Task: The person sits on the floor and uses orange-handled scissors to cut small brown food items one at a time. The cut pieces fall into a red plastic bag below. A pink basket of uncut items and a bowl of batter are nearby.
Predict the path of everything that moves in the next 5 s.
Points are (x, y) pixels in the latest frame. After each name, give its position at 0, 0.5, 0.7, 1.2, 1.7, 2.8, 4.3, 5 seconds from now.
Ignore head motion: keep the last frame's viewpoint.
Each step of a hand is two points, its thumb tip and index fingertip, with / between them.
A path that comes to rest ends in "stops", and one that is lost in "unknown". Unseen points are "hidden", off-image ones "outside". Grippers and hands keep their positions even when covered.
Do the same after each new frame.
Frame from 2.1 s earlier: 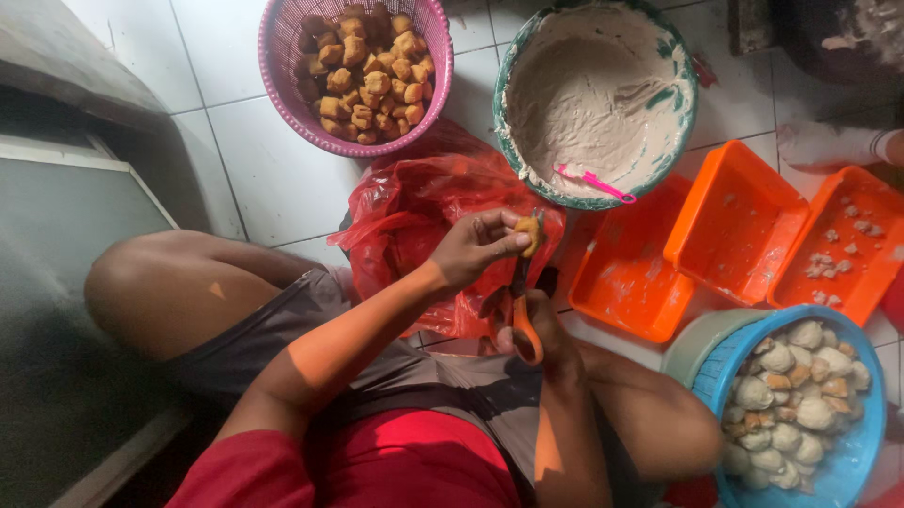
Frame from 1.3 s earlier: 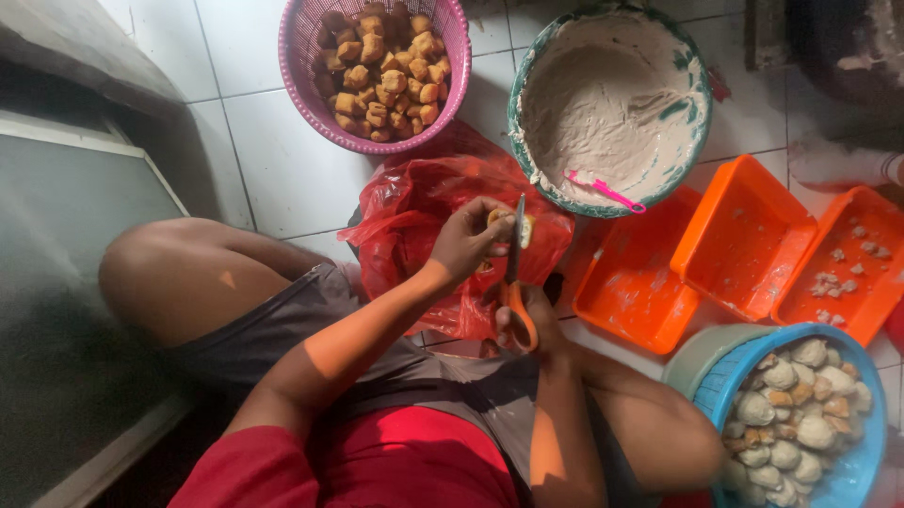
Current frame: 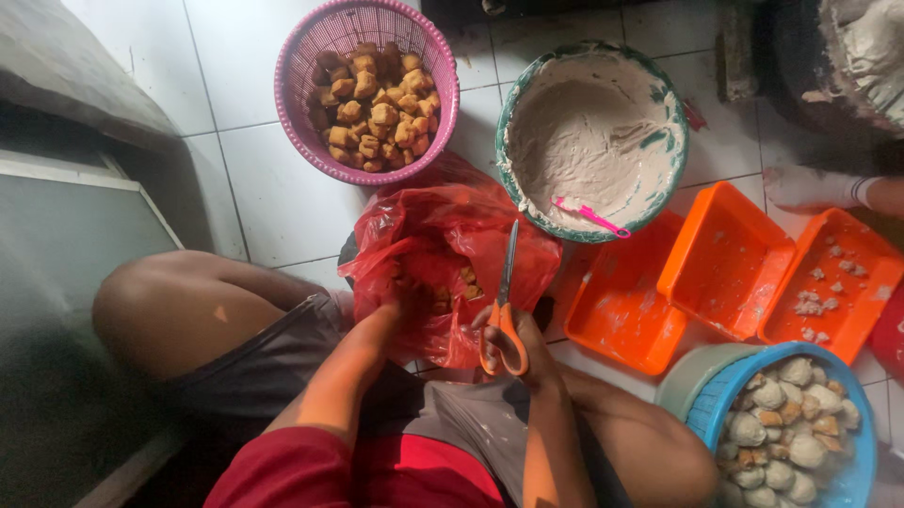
orange-handled scissors: (501, 305) (504, 305) (521, 305) (514, 328) (523, 333) (503, 300) (502, 327) (509, 334)
fried tofu cube: hidden hidden hidden (521, 210) (540, 269) (440, 172) hidden hidden
fried tofu cube: hidden hidden hidden hidden (498, 265) hidden (509, 240) (515, 274)
left hand: (425, 300)/(426, 290) (435, 315)/(431, 312) (469, 265)/(468, 263) (514, 206)/(529, 205) (537, 282)/(546, 274) (448, 187)/(438, 164) (510, 246)/(513, 213) (519, 287)/(527, 241)
right hand: (488, 328)/(479, 326) (492, 329)/(482, 326) (514, 338)/(492, 326) (532, 386)/(473, 348) (531, 392)/(488, 354) (497, 325)/(478, 320) (521, 384)/(469, 353) (517, 383)/(477, 358)

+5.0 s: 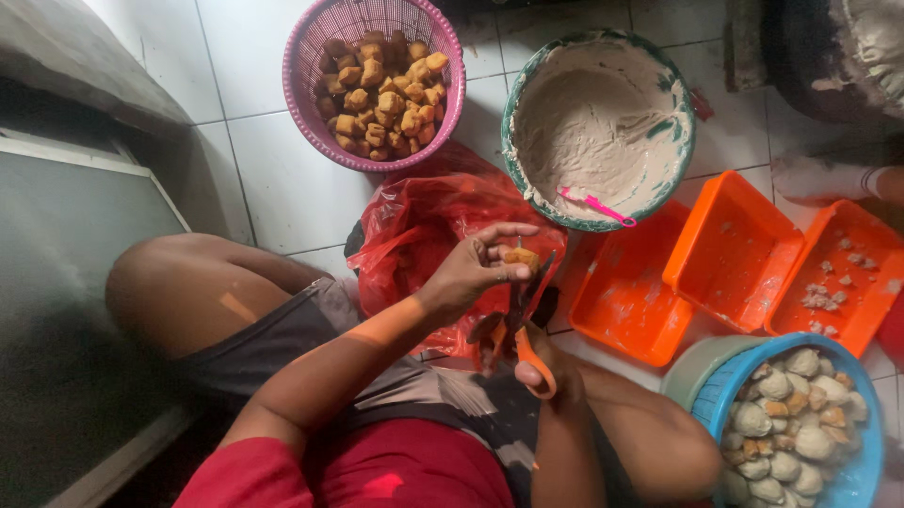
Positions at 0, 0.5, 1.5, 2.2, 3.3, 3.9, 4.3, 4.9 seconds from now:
orange-handled scissors: (514, 319) (510, 308) (549, 300) (553, 295) (528, 331) (530, 312) (524, 302) (522, 294)
fried tofu cube: hidden hidden hidden hidden (527, 221) (537, 262) (531, 250) hidden
fried tofu cube: hidden hidden hidden hidden (488, 224) (506, 260) (494, 250) (497, 231)
left hand: (524, 272)/(532, 227) (516, 270)/(526, 250) (415, 149)/(392, 126) (449, 320)/(454, 303) (525, 234)/(544, 213) (538, 281)/(548, 250) (525, 254)/(538, 234) (424, 144)/(431, 136)
right hand: (522, 366)/(483, 344) (495, 341)/(488, 322) (532, 333)/(517, 314) (533, 317)/(521, 306) (561, 394)/(487, 348) (506, 339)/(506, 322) (501, 330)/(499, 311) (513, 303)/(497, 311)

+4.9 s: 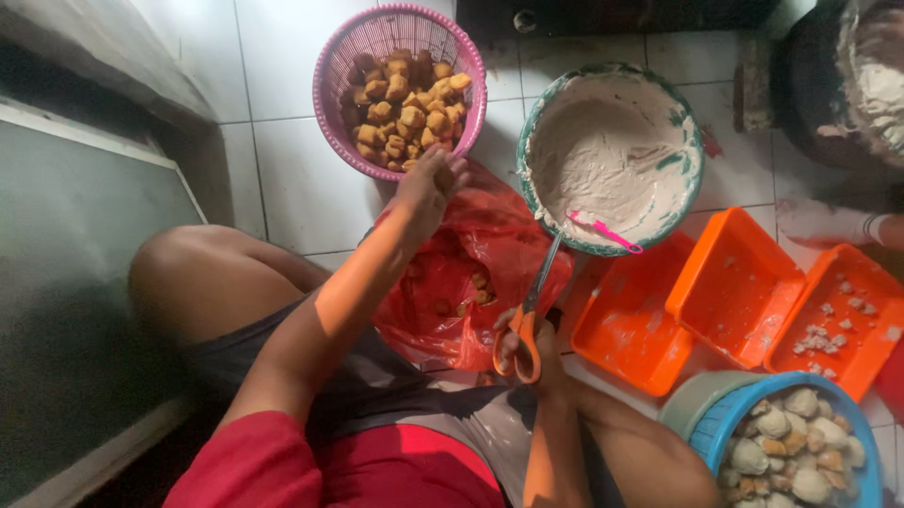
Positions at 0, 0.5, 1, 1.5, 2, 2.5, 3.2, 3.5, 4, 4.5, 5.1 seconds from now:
orange-handled scissors: (528, 310) (502, 330) (525, 333) (524, 324) (528, 321) (531, 312) (570, 310) (566, 311) (520, 315) (535, 319) (531, 322)
fried tofu cube: (508, 246) (511, 230) (543, 262) (538, 272) (528, 271) (442, 133) hidden hidden hidden hidden hidden
fried tofu cube: hidden hidden hidden hidden hidden hidden hidden hidden (512, 215) (551, 253) (548, 257)
left hand: (442, 158)/(449, 151) (504, 201)/(540, 206) (540, 272)/(553, 255) (539, 291)/(543, 277) (499, 261)/(518, 272) (425, 133)/(441, 148) (453, 331)/(453, 326) (449, 337)/(455, 329) (507, 223)/(521, 212) (545, 255)/(553, 235) (540, 260)/(544, 252)
right hand: (519, 318)/(502, 326) (518, 383)/(477, 362) (537, 393)/(497, 347) (502, 359)/(501, 338) (510, 356)/(502, 342) (515, 329)/(504, 331) (562, 332)/(541, 328) (557, 332)/(536, 328) (531, 365)/(489, 334) (539, 370)/(494, 335) (516, 361)/(500, 344)

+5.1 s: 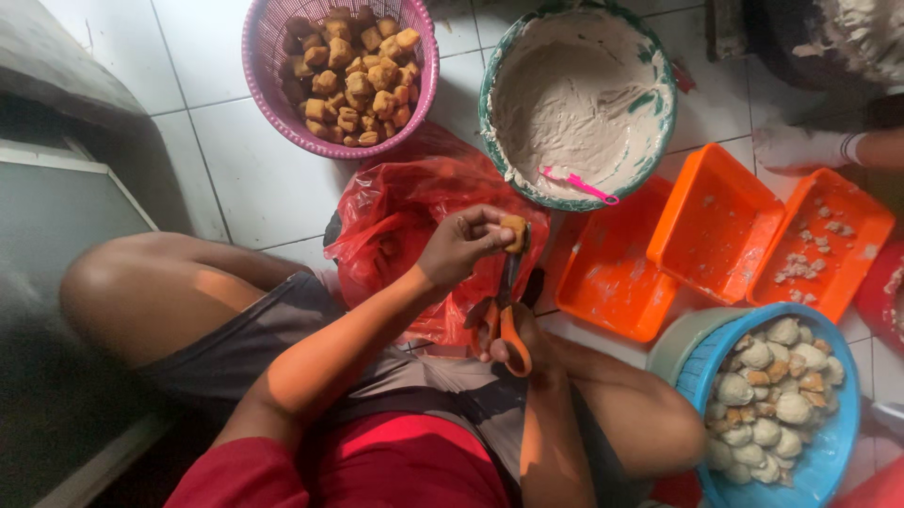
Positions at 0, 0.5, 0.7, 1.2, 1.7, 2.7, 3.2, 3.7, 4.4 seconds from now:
orange-handled scissors: (504, 301) (518, 281) (515, 271) (511, 270) (559, 285) (519, 297) (493, 325) (501, 305) (499, 295)
fried tofu cube: (514, 231) (519, 254) (517, 243) (465, 186) hidden hidden hidden hidden hidden
fried tofu cube: hidden hidden hidden hidden hidden (475, 212) (506, 236) (511, 264) (403, 179)
left hand: (506, 235)/(510, 226) (516, 263)/(518, 252) (517, 257)/(516, 236) (453, 182)/(465, 187) (430, 262)/(428, 259) (474, 224)/(483, 212) (506, 250)/(511, 236) (517, 287)/(520, 259) (401, 165)/(401, 170)
right hand: (492, 344)/(475, 326) (495, 303)/(485, 294) (514, 276)/(501, 275) (508, 278)/(487, 282) (546, 308)/(527, 296) (512, 336)/(484, 314) (515, 388)/(458, 349) (484, 336)/(473, 317) (489, 323)/(470, 310)

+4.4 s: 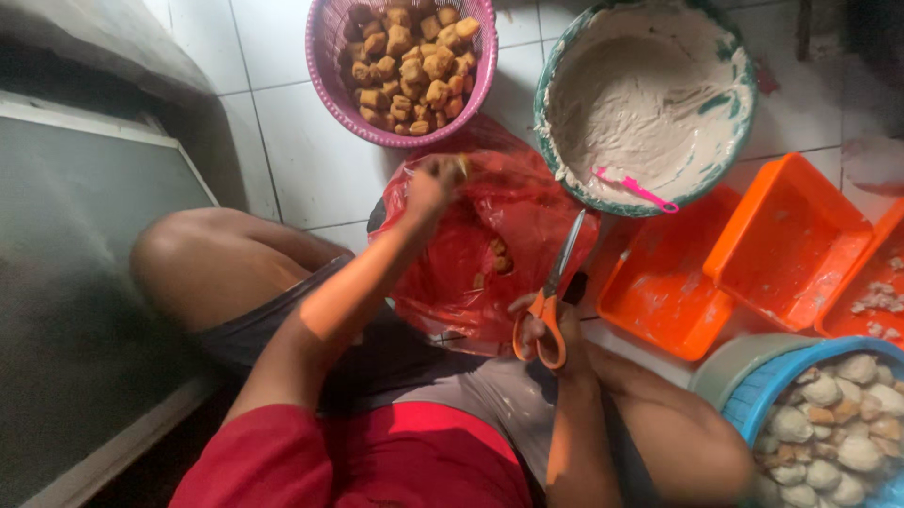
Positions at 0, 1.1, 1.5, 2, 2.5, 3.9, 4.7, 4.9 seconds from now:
orange-handled scissors: (548, 294) (592, 281) (541, 265) (550, 255) (529, 274) (533, 292) (530, 275) (529, 277)
fried tofu cube: hidden hidden hidden (538, 182) (566, 145) (551, 218) (528, 216) (470, 179)
left hand: (460, 154)/(459, 159) (410, 149)/(403, 157) (473, 201)/(461, 209) (530, 158)/(540, 184) (542, 137)/(560, 139) (542, 219)/(550, 209) (518, 218)/(523, 205) (478, 174)/(474, 171)
right hand: (536, 320)/(516, 306) (574, 309)/(548, 294) (569, 301)/(552, 283) (511, 279)/(510, 252) (524, 327)/(482, 293) (552, 349)/(485, 291) (512, 303)/(495, 291) (528, 282)/(498, 290)

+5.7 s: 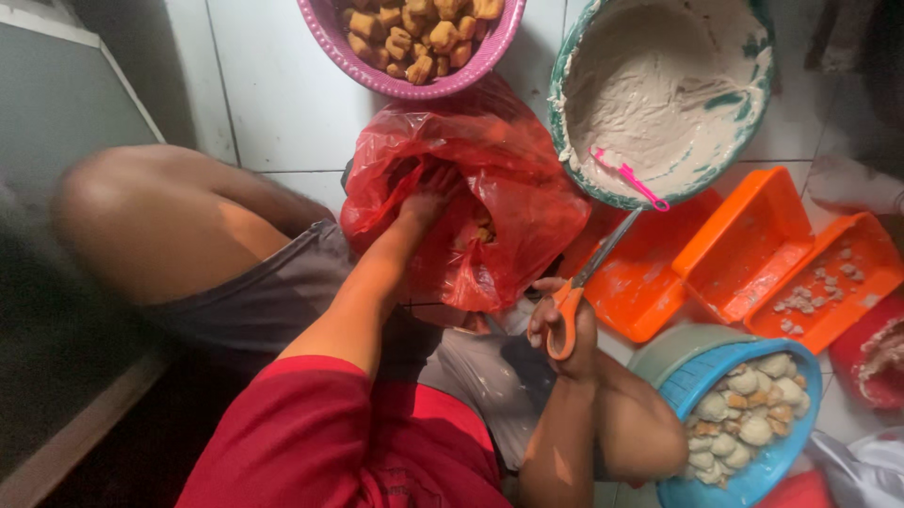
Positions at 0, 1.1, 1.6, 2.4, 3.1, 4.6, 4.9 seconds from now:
orange-handled scissors: (576, 285) (557, 279) (534, 304) (536, 268) (571, 273) (556, 297) (548, 283)
fried tofu cube: hidden (536, 188) (559, 170) (502, 111) hidden hidden hidden
fried tofu cube: hidden (529, 156) (541, 134) (468, 80) (527, 235) (583, 263) (577, 250)
left hand: (450, 197)/(470, 175) (546, 156)/(539, 168) (567, 133)/(574, 145) (487, 66)/(488, 80) (529, 227)/(517, 241) (570, 271)/(579, 241) (573, 261)/(582, 237)
right hand: (560, 301)/(541, 289) (568, 334)/(524, 270) (547, 372)/(492, 294) (518, 287)/(509, 267) (562, 319)/(535, 277) (528, 334)/(526, 307) (521, 304)/(526, 286)

